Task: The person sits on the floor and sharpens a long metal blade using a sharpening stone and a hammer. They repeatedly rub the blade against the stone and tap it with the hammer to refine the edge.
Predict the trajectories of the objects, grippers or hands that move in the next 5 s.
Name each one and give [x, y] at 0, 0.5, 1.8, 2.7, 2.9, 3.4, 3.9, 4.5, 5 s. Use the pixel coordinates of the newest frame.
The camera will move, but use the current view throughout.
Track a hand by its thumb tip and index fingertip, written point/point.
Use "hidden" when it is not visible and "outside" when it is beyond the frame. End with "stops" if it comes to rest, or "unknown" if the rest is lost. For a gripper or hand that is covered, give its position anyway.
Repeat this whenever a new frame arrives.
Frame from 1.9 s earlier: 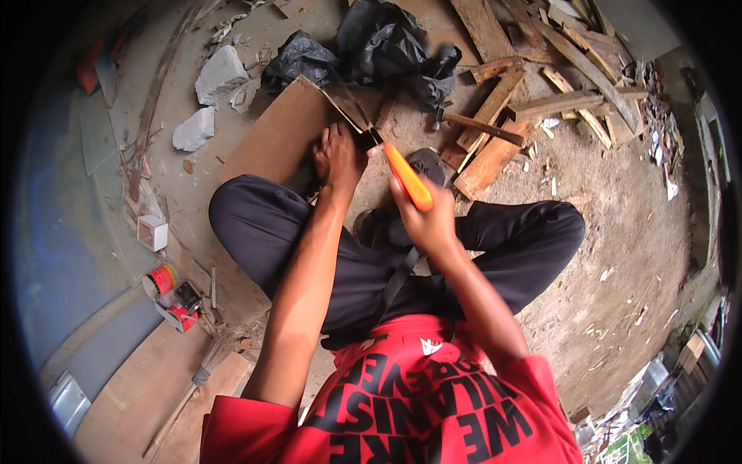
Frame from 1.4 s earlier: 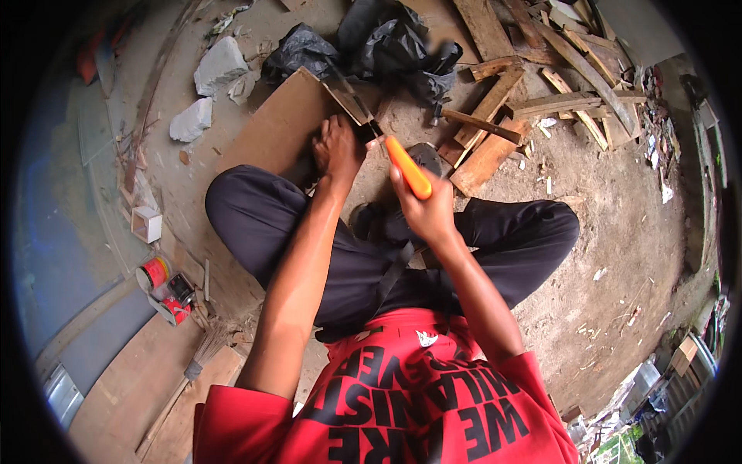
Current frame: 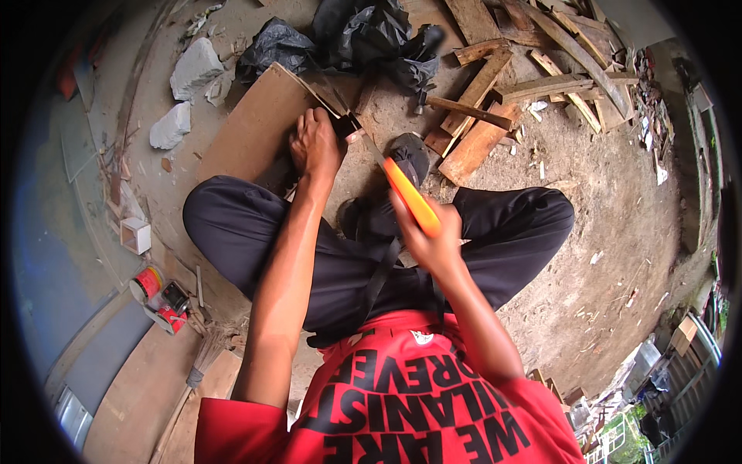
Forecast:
hand saw with orange handle: [394, 174] [414, 204] [410, 177] [414, 212] [370, 121] [360, 115] [424, 139] [440, 131] [456, 182]
thick dark wooden batten: [343, 128] [343, 129] [329, 123] [332, 124] [342, 124] [346, 124] [331, 120] [291, 133] [275, 193]
left hand: [347, 133]/[326, 119] [347, 134]/[323, 121] [343, 134]/[319, 114] [323, 101]/[318, 113] [323, 103]/[321, 115] [323, 105]/[321, 118] [320, 92]/[319, 108] [303, 145]/[292, 118] [293, 211]/[275, 175]
right hand: [388, 202]/[403, 212] [405, 223]/[415, 233] [401, 209]/[413, 220] [408, 240]/[421, 245] [372, 161]/[386, 173] [365, 161]/[383, 173] [433, 176]/[446, 177] [425, 157]/[431, 139] [293, 218]/[286, 162]

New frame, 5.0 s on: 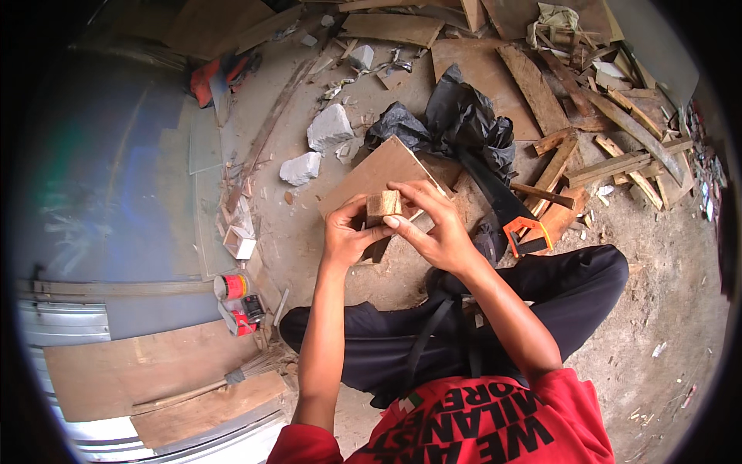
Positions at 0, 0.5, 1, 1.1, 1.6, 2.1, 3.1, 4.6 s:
thick dark wooden batten: [386, 209] [444, 258] [444, 257] [439, 250] [396, 256] [390, 256] [423, 242] [388, 208]
thin dark wooden batten: [373, 211] [386, 242] [389, 238] [384, 247] [385, 266] [371, 260] [413, 247] [378, 214]
left hand: [395, 228]/[388, 202] [356, 190]/[369, 180] [350, 184]/[362, 184] [356, 187]/[369, 186] [397, 229]/[393, 212] [405, 262]/[395, 229] [362, 158]/[394, 177] [333, 144]/[358, 151]
right hand: [395, 222]/[398, 189] [455, 211]/[437, 195] [462, 187]/[443, 174] [460, 173]/[441, 160] [383, 204]/[389, 180] [378, 243]/[389, 198] [393, 162]/[396, 166] [421, 273]/[422, 243]

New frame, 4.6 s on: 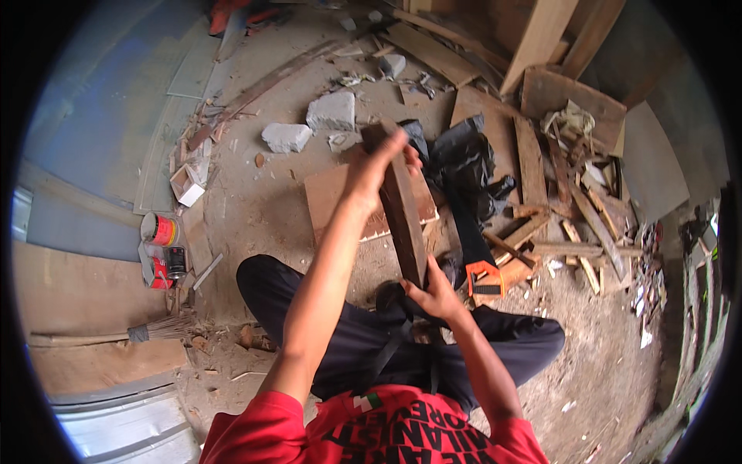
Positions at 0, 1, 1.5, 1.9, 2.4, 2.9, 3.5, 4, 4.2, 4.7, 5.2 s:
hand saw with orange handle: [474, 249] [474, 249] [474, 249] [474, 249] [474, 249] [474, 249] [474, 249] [474, 249] [474, 249] [511, 248] [515, 253]
thick dark wooden batten: [406, 209] [449, 238] [415, 242] [400, 237] [428, 219] [454, 251] [400, 226] [398, 215] [412, 215] [405, 214] [361, 217]
thin dark wooden batten: [393, 211] [428, 230] [399, 228] [389, 235] [419, 213] [455, 241] [398, 217] [397, 201] [408, 199] [406, 197] [363, 204]
left hand: [398, 127]/[405, 145] [465, 243]/[451, 223] [432, 216]/[428, 205] [391, 196]/[398, 188] [451, 231]/[429, 219] [450, 263]/[446, 231] [373, 238]/[370, 214] [395, 218]/[388, 191] [409, 206]/[404, 186] [405, 203]/[403, 189] [420, 221]/[422, 202]
right hand: [404, 281]/[413, 253] [403, 294]/[407, 275] [403, 294]/[414, 281] [409, 303]/[419, 292] [401, 295]/[416, 281] [491, 229]/[505, 197] [471, 196]/[457, 208] [458, 228]/[455, 230] [471, 247]/[477, 244] [465, 282]/[469, 276] [466, 285]/[468, 271]

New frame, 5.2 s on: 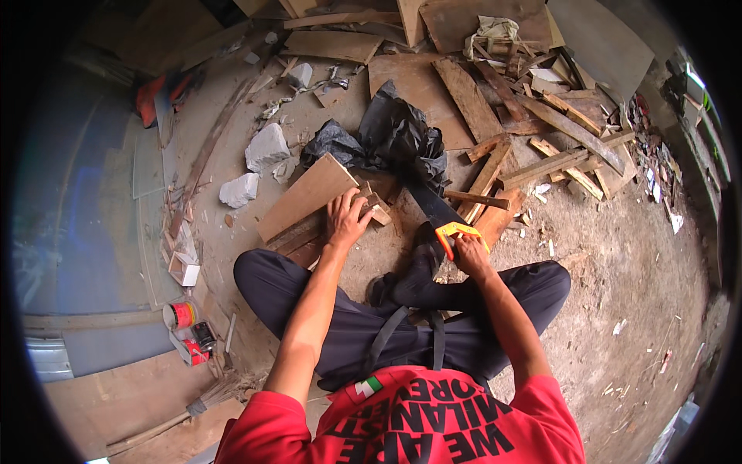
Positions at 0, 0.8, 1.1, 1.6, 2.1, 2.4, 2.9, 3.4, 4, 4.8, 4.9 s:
hand saw with orange handle: [443, 219] [439, 248] [448, 248] [440, 251] [414, 252] [372, 253] [334, 251] [314, 235] [342, 236] [347, 224] [349, 212]
thick dark wooden batten: [315, 237] [316, 238] [316, 234] [351, 218] [343, 222] [337, 224] [328, 227] [324, 225] [322, 237] stops
thin dark wooden batten: [311, 225] [312, 220] [315, 217] [312, 199] [308, 199] [307, 201] [302, 222] stops
left hand: [373, 214]/[365, 196] [370, 209]/[359, 202] [368, 212]/[358, 196] [352, 227]/[346, 212] [343, 197]/[332, 182] [357, 175]/[344, 160] [369, 197]/[360, 186] [361, 190]/[354, 181] [365, 191]/[355, 180] stops
right hand: [455, 252]/[452, 237] [444, 245]/[451, 244] [449, 242]/[455, 244] [449, 240]/[453, 240] [449, 250]/[455, 254] [436, 261]/[440, 265] [417, 276]/[419, 276] [399, 259]/[412, 270] [387, 273]/[400, 279] [382, 264]/[392, 268] [378, 254]/[387, 259]

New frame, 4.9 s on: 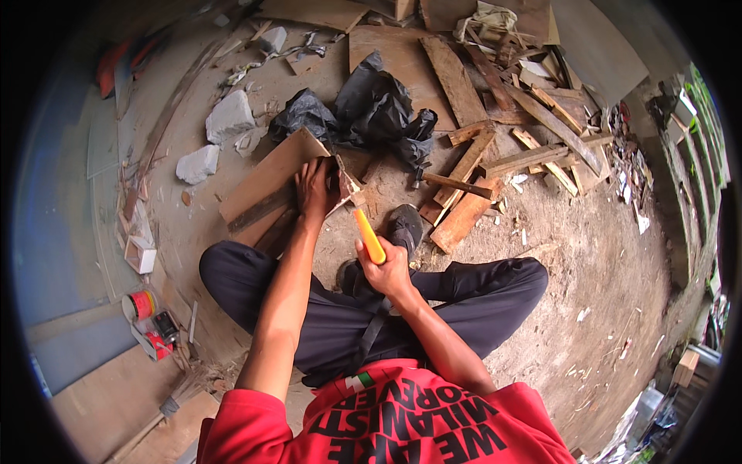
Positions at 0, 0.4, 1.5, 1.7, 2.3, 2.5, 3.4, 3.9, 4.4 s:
hand saw with orange handle: [359, 216] [360, 222] [384, 245] [374, 223] [373, 204] [388, 244] [362, 195] [365, 213] [416, 204]
thick dark wooden batten: [290, 222] [289, 219] [295, 222] [291, 225] [294, 223] [295, 224] [295, 224] [332, 183] [287, 222]
right hand: [358, 245]/[366, 250] [358, 252]/[367, 255] [380, 268]/[391, 276] [371, 249]/[384, 260] [374, 235]/[385, 248] [387, 268]/[395, 276] [362, 222]/[371, 229] [363, 239]/[371, 242] [411, 231]/[420, 241]

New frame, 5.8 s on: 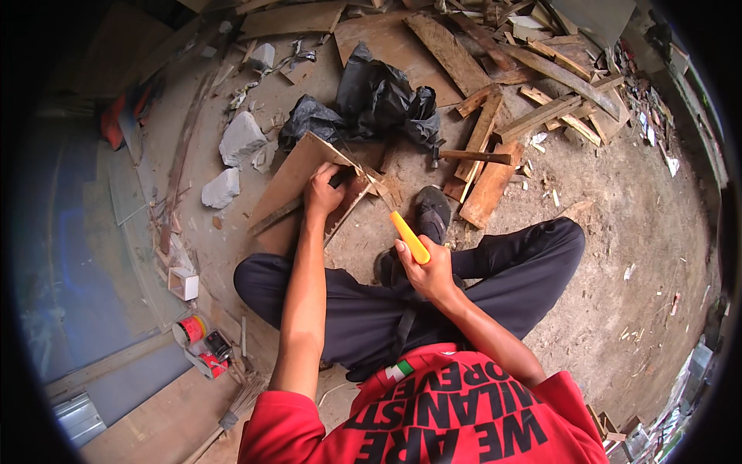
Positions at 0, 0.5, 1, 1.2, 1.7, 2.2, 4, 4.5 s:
hand saw with orange handle: [397, 218] [399, 224] [396, 227] [403, 229] [398, 217] [411, 210] [409, 204] [443, 183]
thick dark wooden batten: [341, 180] [341, 179] [343, 180] [342, 175] [353, 179] [316, 226] [321, 236] [316, 228]
left hand: [345, 177]/[344, 167] [354, 174]/[347, 168] [354, 176]/[349, 169] [351, 173]/[345, 168] [342, 158]/[341, 162] [344, 156]/[341, 162] [348, 162]/[346, 169] [346, 154]/[343, 162]
right hand: [397, 244]/[416, 258] [401, 250]/[417, 264] [398, 249]/[416, 261] [404, 253]/[422, 265] [399, 240]/[415, 255] [414, 229]/[431, 247] [397, 210]/[410, 218] [446, 211]/[462, 210]

